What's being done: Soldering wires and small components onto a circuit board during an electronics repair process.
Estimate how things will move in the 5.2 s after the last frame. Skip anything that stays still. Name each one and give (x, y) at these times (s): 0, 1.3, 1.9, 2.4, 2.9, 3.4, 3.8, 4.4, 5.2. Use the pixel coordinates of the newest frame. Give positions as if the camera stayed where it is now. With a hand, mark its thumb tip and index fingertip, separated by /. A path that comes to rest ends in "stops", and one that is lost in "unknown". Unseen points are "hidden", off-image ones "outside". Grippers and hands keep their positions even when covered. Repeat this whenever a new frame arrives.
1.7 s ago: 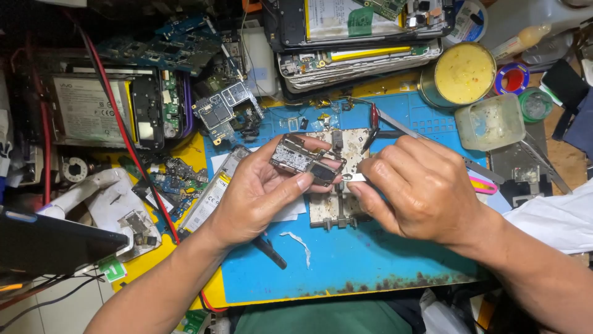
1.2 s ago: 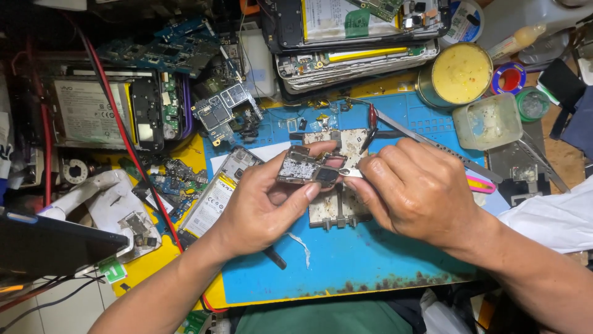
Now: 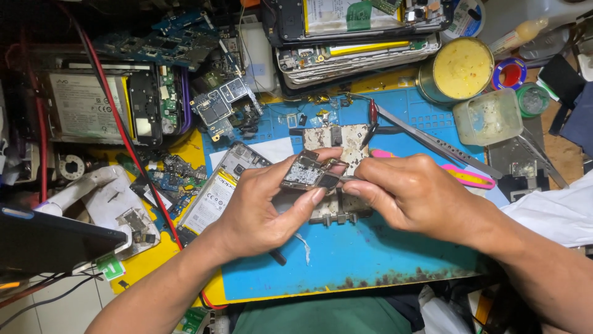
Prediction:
small phone circuit board with metal shields: (313, 173) (319, 184) (314, 175) (303, 157) (310, 166) (312, 175) (314, 180) stops
small metal nippers: (350, 180) (352, 170) (353, 180) (355, 169) (353, 171) stops
left hand: (322, 193)/(332, 151) (334, 196)/(331, 157) (324, 194)/(335, 156) (315, 181)/(324, 133) (326, 188)/(327, 148) (332, 195)/(327, 153) (334, 200)/(329, 154) stops
right hand: (353, 189)/(379, 196) (349, 172)/(374, 174) (353, 191)/(377, 196) (350, 175)/(365, 166) (351, 175)/(367, 168) (350, 174)/(366, 168) (348, 174)/(366, 168) (347, 175)/(369, 172) (347, 174)/(375, 174)

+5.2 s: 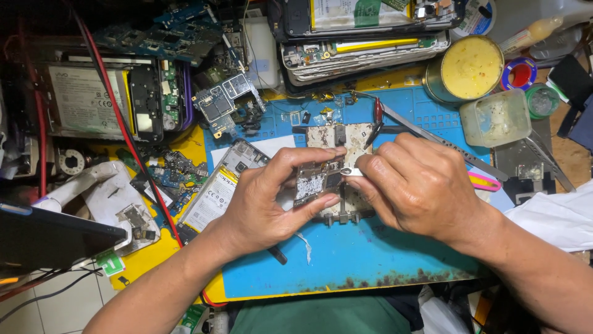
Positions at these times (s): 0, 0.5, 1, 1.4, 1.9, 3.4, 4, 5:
small phone circuit board with metal shields: (318, 182) (318, 185) (320, 189) (319, 184) (315, 180) (324, 197) (327, 177) (308, 150)
left hand: (338, 201)/(330, 154) (339, 207)/(326, 157) (337, 208)/(329, 161) (335, 209)/(333, 160) (336, 203)/(328, 156) (338, 209)/(333, 169) (333, 202)/(339, 154) (319, 172)/(324, 148)
right hand: (350, 175)/(378, 175) (348, 176)/(373, 173) (346, 177)/(375, 175) (348, 182)/(379, 183) (350, 178)/(381, 181) (351, 178)/(378, 181) (350, 193)/(382, 197) (352, 176)/(363, 169)

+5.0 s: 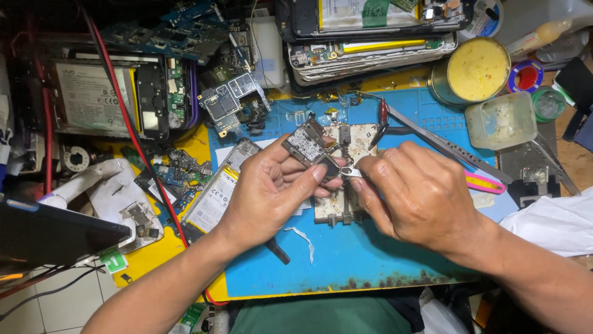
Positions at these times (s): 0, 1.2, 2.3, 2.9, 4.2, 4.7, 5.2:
small phone circuit board with metal shields: (312, 150) (317, 160) (312, 177) (347, 196) (350, 203) (349, 203) (345, 192)
small metal nippers: (354, 173) (353, 175) (358, 166) (359, 171) (359, 184) stops
left hand: (324, 172)/(329, 148) (331, 180)/(322, 169) (323, 182)/(321, 170) (344, 207)/(333, 185) (351, 220)/(348, 173) (346, 218)/(346, 173) (350, 214)/(344, 171)
right hand: (356, 176)/(367, 170) (354, 185)/(364, 185) (366, 176)/(365, 176) (363, 179)/(368, 179) (358, 186)/(377, 183) (360, 185)/(377, 180) (358, 189)/(377, 187)

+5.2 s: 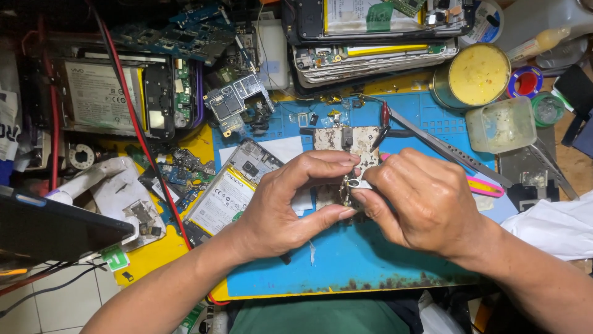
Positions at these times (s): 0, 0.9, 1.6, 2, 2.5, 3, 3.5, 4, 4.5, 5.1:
small phone circuit board with metal shields: (347, 192) (349, 195) (347, 193) (348, 195) (341, 211) (321, 206) (323, 204) (340, 193) (343, 190) (330, 179)
left hand: (351, 214)/(346, 171) (351, 216)/(345, 178) (352, 213)/(343, 176) (351, 219)/(346, 177) (342, 214)/(354, 177) (322, 179)/(341, 177) (328, 181)/(346, 180) (328, 212)/(352, 170) (330, 210)/(351, 175) (335, 191)/(329, 191)
right hand: (360, 189)/(378, 188) (358, 195)/(379, 192) (355, 193)/(376, 191) (357, 191)/(383, 192) (361, 190)/(392, 192) (359, 186)/(379, 179) (358, 188)/(379, 180) (377, 166)/(382, 176) (370, 179)/(378, 179) (355, 186)/(379, 193)

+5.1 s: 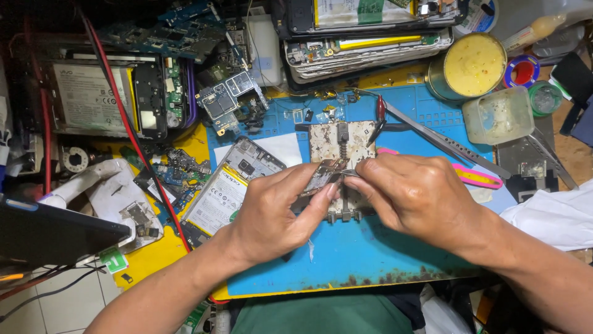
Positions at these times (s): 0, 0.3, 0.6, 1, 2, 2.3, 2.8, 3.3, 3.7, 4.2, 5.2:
small phone circuit board with metal shields: (324, 175) (320, 170) (319, 169) (316, 163) (314, 157) (316, 164) (319, 181) (318, 174) (327, 176) (333, 174) (339, 181)
left hand: (330, 188)/(324, 188) (325, 185)/(330, 187) (325, 182)/(331, 192) (324, 175)/(327, 187) (328, 180)/(333, 166) (330, 180)/(332, 163) (334, 187)/(339, 163) (323, 178)/(343, 162) (317, 174)/(344, 160) (329, 187)/(342, 144) (340, 200)/(350, 151)
right hand: (351, 182)/(374, 189) (354, 187)/(374, 193) (353, 187)/(371, 196) (353, 182)/(359, 183) (353, 170)/(366, 165) (353, 171)/(365, 166) (364, 161)/(372, 167) (373, 151)/(374, 163) (376, 156)/(374, 165) (361, 179)/(366, 175) (360, 184)/(368, 183)

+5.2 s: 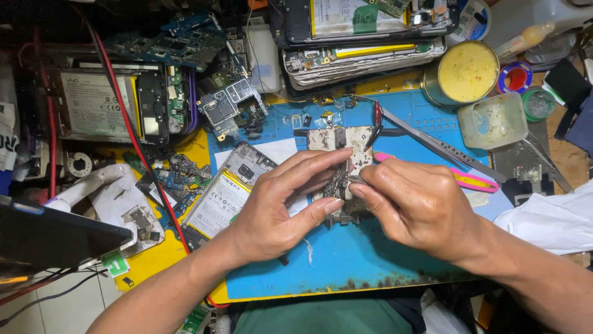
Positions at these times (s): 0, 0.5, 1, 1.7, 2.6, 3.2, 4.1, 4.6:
small phone circuit board with metal shields: (337, 185) (336, 201) (341, 184) (341, 192) (344, 194) (342, 192) (340, 183) (343, 184)
small metal nippers: (359, 179) (359, 179) (359, 178) (358, 188) (359, 193) (356, 191) (361, 188) (361, 181)
left hand: (339, 203)/(348, 155) (333, 200)/(355, 164) (335, 202)/(351, 158) (335, 210)/(355, 164) (337, 212)/(358, 166) (333, 210)/(357, 168) (330, 201)/(351, 158) (335, 204)/(351, 160)
right hand: (358, 188)/(366, 187) (355, 183)/(377, 178) (358, 185)/(364, 185) (363, 197)/(384, 216) (363, 202)/(388, 220) (365, 197)/(383, 226) (366, 197)/(382, 227) (355, 186)/(371, 183)

